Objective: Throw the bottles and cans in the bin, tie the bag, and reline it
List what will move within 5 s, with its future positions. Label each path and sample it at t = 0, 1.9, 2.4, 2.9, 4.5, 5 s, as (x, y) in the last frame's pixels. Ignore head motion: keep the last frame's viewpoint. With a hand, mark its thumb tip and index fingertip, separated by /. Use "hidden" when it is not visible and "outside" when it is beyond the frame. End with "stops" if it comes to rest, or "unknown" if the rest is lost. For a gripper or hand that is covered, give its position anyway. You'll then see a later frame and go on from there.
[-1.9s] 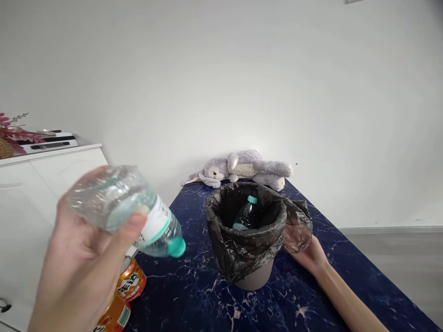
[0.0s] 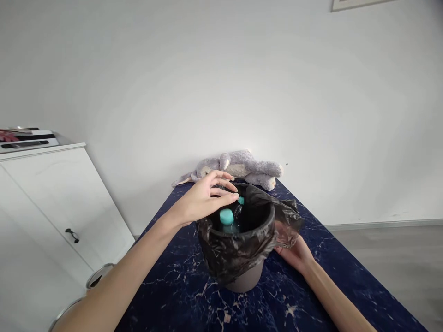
orange soda can: (68, 315) (68, 315) (118, 258) (154, 216) (225, 223) (225, 223)
orange soda can: (101, 275) (101, 275) (101, 275) (101, 275) (126, 256) (227, 200)

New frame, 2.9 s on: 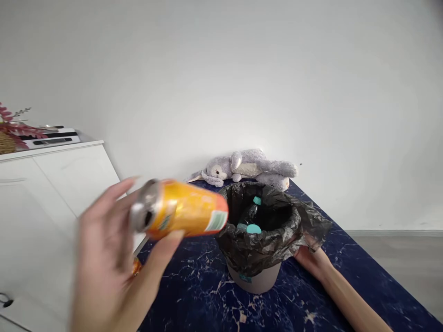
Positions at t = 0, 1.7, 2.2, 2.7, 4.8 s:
orange soda can: (181, 208) (244, 219) stops
orange soda can: (136, 267) (147, 247) (250, 197) (264, 204) (246, 210)
black trash bag: (260, 237) (260, 237) (260, 237) (260, 237) (249, 215)
left hand: (173, 231)/(130, 183) (153, 248)/(139, 222) (256, 194)/(241, 160) (271, 194)/(262, 173) (214, 180)/(223, 192)
right hand: (294, 227)/(286, 220) (292, 230)/(290, 226) (290, 225)/(287, 224) (292, 223)/(286, 219) (290, 159)/(294, 157)

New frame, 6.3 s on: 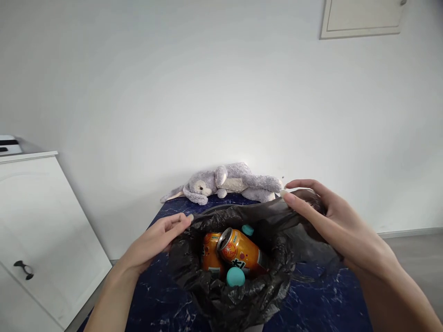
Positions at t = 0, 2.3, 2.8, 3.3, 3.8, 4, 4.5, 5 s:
black trash bag: (239, 272) (231, 230) (233, 229) (231, 220) (235, 242) (234, 246) (245, 251) (241, 257)
right hand: (283, 192)/(284, 188) (283, 229)/(296, 247) (268, 199)/(290, 220) (292, 178)/(275, 177) (296, 178)/(286, 179) (305, 175)/(283, 172) (280, 201)/(264, 212) (266, 214)/(255, 235)

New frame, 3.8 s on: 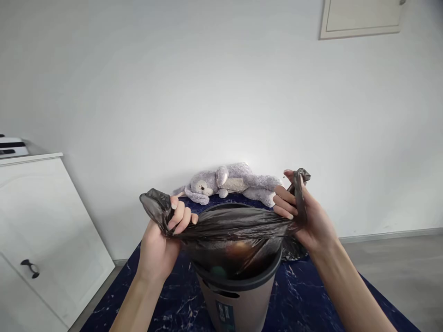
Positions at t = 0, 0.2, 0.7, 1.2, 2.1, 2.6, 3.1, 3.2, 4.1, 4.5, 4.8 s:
black trash bag: (234, 235) (234, 238) (246, 243) (243, 248) (223, 264) (245, 260) (235, 267) (237, 265) (231, 257) (233, 258) (228, 251)
left hand: (176, 202)/(174, 213) (177, 204)/(181, 219) (218, 236)/(233, 252) (226, 240)/(237, 253) (240, 295)/(273, 281) (237, 278)/(242, 262) (214, 270)/(224, 276) (213, 265)/(222, 266) (211, 244)/(231, 240) (218, 244)/(226, 268) (195, 228)/(213, 229)
right hand: (294, 176)/(285, 178) (302, 173)/(281, 170) (277, 197)/(263, 209) (264, 210)/(254, 231) (216, 251)/(211, 272) (254, 236)/(245, 250) (266, 279)/(243, 298) (278, 260)/(237, 267) (257, 250)/(232, 258) (250, 227)/(227, 221) (238, 265)/(226, 214)

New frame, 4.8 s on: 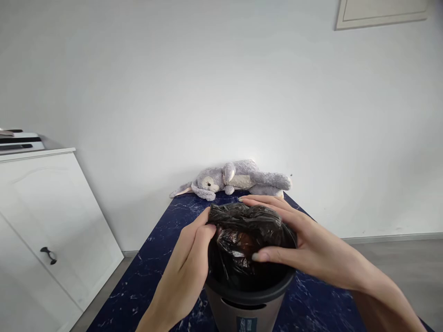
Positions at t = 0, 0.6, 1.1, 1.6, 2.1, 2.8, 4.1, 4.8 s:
black trash bag: (244, 243) (256, 231) (245, 241) (259, 247) (259, 259) (254, 261) (241, 251) (245, 249)
left hand: (211, 220)/(227, 221) (198, 214)/(199, 231) (220, 219)/(228, 251) (251, 266)/(266, 292) (245, 245)/(252, 268) (232, 241)/(248, 254) (211, 224)/(221, 227) (220, 221)/(229, 232)
right hand: (255, 256)/(241, 207) (306, 176)/(280, 178) (283, 199)/(259, 197) (257, 207)/(249, 208) (222, 291)/(230, 265) (255, 246)/(252, 260) (279, 227)/(251, 227) (274, 216)/(266, 210)

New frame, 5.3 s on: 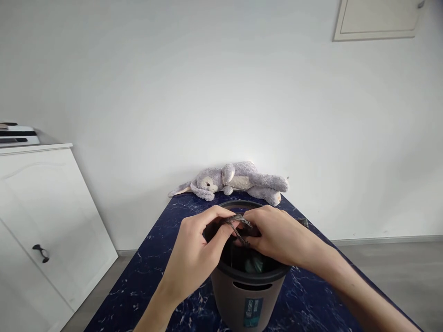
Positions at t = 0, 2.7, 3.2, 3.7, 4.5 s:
black trash bag: (246, 247) hidden (365, 306) stops
small brown trash bin: (248, 275) (248, 275) (248, 275) (249, 269) (223, 247)
folded black bin liner: (303, 243) (303, 243) (303, 243) (303, 243) (287, 238)
left hand: (233, 219)/(243, 224) (139, 231)/(174, 215) (226, 255)/(241, 281) (243, 284)/(242, 280) (226, 240)/(222, 245)

